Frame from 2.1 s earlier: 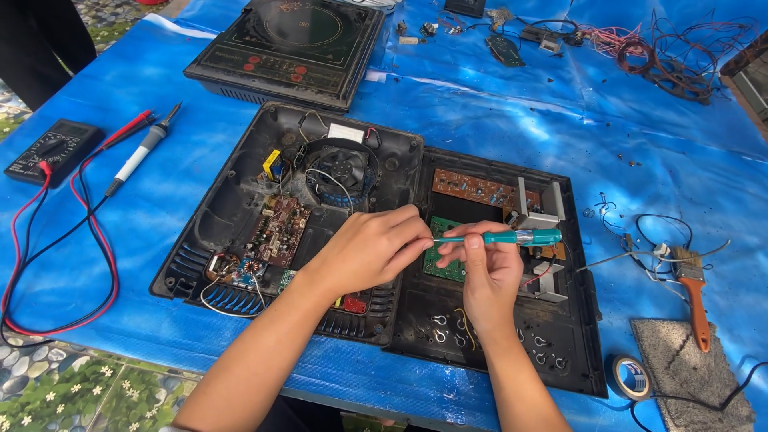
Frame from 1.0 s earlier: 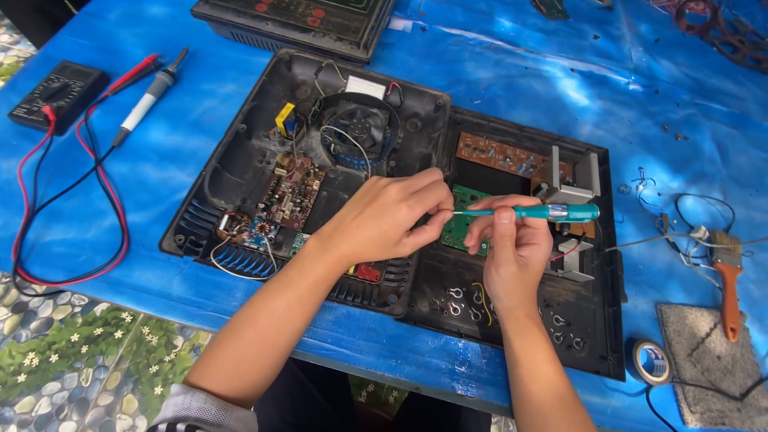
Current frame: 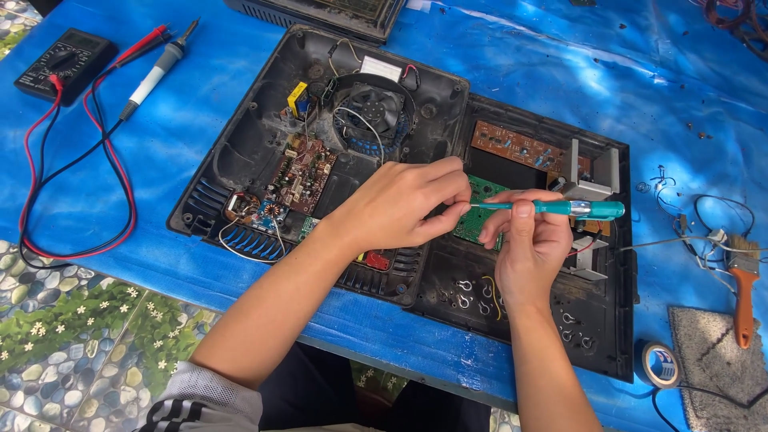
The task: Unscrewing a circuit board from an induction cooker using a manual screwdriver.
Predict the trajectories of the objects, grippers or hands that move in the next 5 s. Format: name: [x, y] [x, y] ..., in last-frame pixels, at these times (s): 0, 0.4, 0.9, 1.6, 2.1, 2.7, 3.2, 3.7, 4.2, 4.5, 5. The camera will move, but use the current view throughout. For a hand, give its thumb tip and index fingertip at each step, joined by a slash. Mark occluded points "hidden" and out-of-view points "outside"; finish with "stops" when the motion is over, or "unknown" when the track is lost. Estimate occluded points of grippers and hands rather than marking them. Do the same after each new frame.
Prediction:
teal screwdriver: [550, 208] [552, 206] [577, 209] [490, 200] [488, 200] [488, 197] [488, 197] [488, 198] [481, 198] [506, 199] [518, 195]
left hand: [464, 199]/[456, 208] [464, 199]/[456, 211] [457, 193]/[452, 202] [444, 194]/[440, 199] [442, 194]/[436, 200] [438, 192]/[433, 197] [436, 193]/[432, 197] [438, 195]/[437, 198] [442, 215]/[455, 209] [451, 230]/[451, 220] [458, 219]/[443, 217]
right hand: [527, 201]/[517, 199] [533, 201]/[522, 199] [560, 203]/[549, 198] [465, 211]/[466, 215] [460, 212]/[465, 215] [461, 211]/[464, 211] [460, 211]/[462, 210] [458, 212]/[465, 209] [457, 213]/[461, 214] [469, 209]/[479, 198] [498, 200]/[494, 195]

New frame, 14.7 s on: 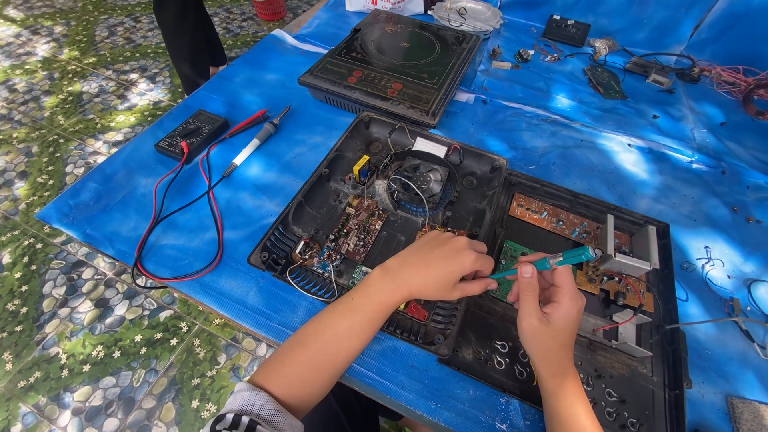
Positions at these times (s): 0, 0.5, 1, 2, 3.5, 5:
teal screwdriver: [542, 264] [542, 264] [542, 264] [542, 264] [542, 265] outside
right hand: [524, 267]/[519, 264] [526, 268]/[520, 264] [524, 268]/[520, 265] [526, 267]/[520, 264] [526, 266]/[520, 262] outside/[765, 279]

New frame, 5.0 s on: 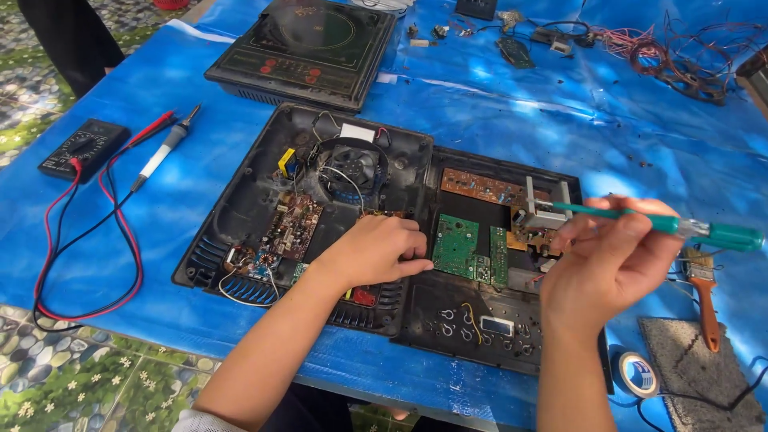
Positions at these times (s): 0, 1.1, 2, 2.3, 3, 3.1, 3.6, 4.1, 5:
teal screwdriver: [654, 222] [490, 246] [492, 244] [494, 241] [499, 239] [500, 239] [532, 240] [483, 246] [444, 270]
left hand: [427, 265]/[410, 263] [424, 251]/[422, 254] [428, 248]/[429, 250] [431, 243]/[432, 246] [432, 241]/[432, 245] [432, 240]/[431, 248] [422, 228]/[418, 239] [456, 282]/[463, 205] [450, 277]/[449, 258]
right hand: [640, 222]/[635, 213] [486, 246]/[486, 236] [483, 244]/[478, 228] [491, 242]/[481, 230] [498, 239]/[489, 234] [498, 240]/[490, 233] [543, 237]/[524, 235] [477, 247]/[472, 245] [439, 268]/[452, 276]

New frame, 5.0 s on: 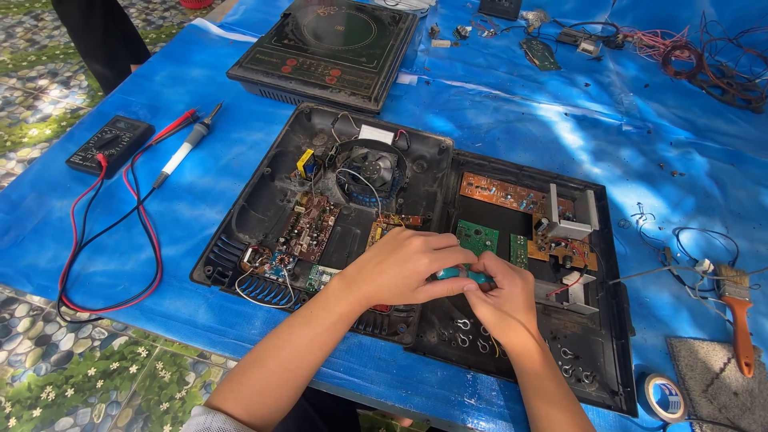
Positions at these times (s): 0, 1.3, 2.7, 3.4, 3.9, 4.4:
left hand: [474, 287]/[473, 266] [468, 284]/[444, 276] [468, 286]/[437, 281] stops

